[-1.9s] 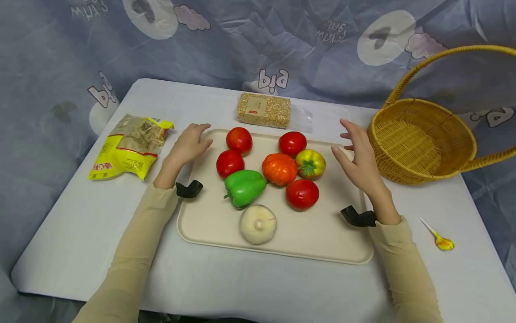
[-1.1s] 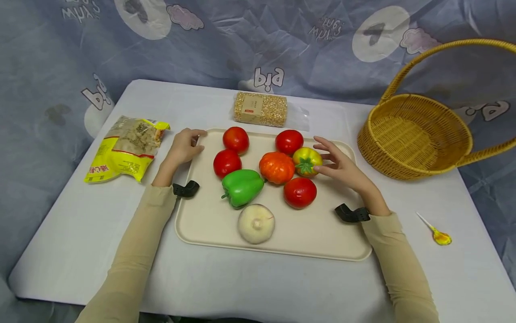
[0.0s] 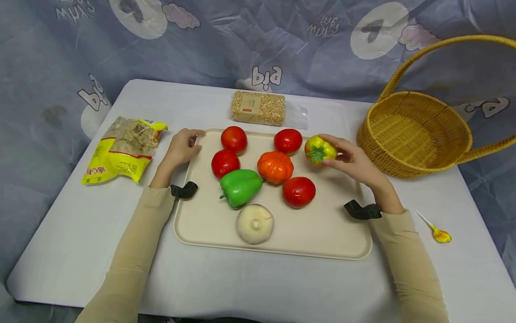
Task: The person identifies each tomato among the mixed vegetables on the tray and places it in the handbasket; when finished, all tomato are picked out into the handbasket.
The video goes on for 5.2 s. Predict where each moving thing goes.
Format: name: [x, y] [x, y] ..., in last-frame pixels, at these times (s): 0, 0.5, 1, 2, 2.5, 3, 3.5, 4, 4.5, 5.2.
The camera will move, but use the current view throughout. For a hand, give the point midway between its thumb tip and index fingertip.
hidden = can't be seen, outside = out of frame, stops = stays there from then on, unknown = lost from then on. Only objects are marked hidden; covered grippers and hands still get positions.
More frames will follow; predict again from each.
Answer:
yellow-red tomato with green stem: [320, 151] [369, 125] [396, 118] [398, 133] [406, 135] stops
right hand: [329, 149] [381, 123] [411, 113] [404, 124] [415, 124] [417, 123] [401, 132] [368, 154] [329, 178] [307, 195]

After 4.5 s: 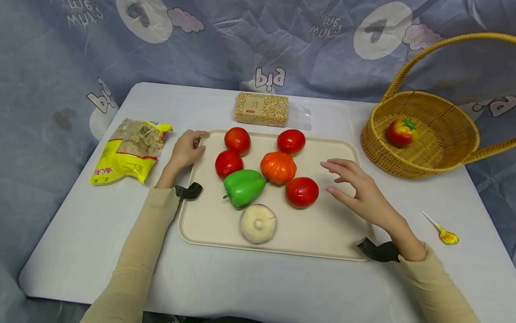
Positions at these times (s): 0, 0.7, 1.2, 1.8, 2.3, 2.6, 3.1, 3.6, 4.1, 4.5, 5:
red tomato: [302, 192] [301, 193] [299, 195] [310, 191] [339, 170] [366, 153] [402, 136] [406, 136] [401, 136] [398, 131] [396, 127]
right hand: [332, 178] [309, 195] [306, 200] [318, 195] [349, 174] [376, 156] [413, 139] [415, 135] [409, 132] [406, 127] [405, 124]

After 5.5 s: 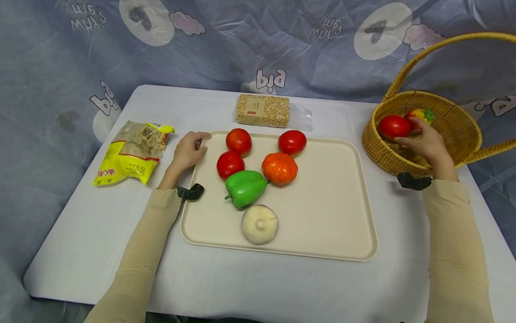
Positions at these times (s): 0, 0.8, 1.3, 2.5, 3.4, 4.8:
red tomato: [292, 142] [292, 142] [292, 142] [292, 142] [292, 142] [315, 135]
right hand: [410, 126] [426, 121] [410, 116] [335, 128] [300, 138] [322, 134]

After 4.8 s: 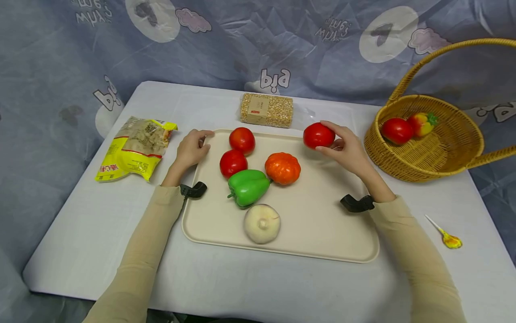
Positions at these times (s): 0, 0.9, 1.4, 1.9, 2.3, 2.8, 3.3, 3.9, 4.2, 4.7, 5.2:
red tomato: [318, 136] [371, 129] [399, 128] [407, 131] [405, 136] [404, 137] [402, 136] [399, 131] stops
right hand: [326, 135] [379, 128] [409, 128] [417, 130] [413, 131] [411, 131] [412, 132] [411, 129] [415, 130] [425, 122] [412, 114]

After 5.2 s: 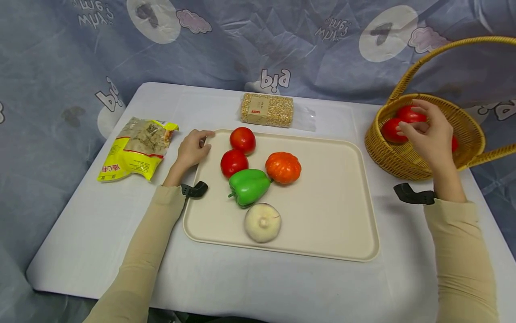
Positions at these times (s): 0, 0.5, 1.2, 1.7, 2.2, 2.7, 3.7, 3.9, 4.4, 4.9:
orange-red tomato: [243, 140] [243, 140] [243, 140] [243, 140] [243, 140] [241, 140] [261, 125] [273, 123] [305, 121] [353, 124]
small orange pumpkin: [283, 168] [283, 168] [283, 168] [283, 168] [275, 164] stops
right hand: [412, 113] [369, 108] [304, 116] [275, 124] [254, 133] [245, 138] [264, 125] [277, 122] [311, 122] [359, 125]

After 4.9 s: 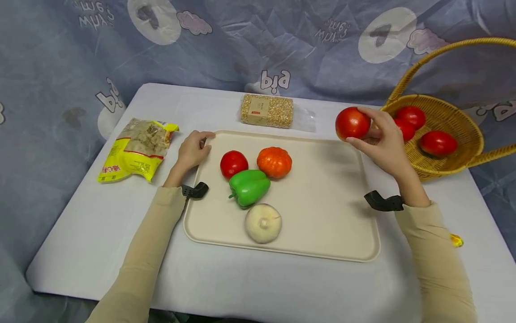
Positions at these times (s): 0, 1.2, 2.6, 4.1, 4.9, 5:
orange-red tomato: [352, 125] [425, 149] [423, 142] stops
right hand: [359, 126] [435, 143] [434, 138] [392, 118] [306, 120] [296, 123]

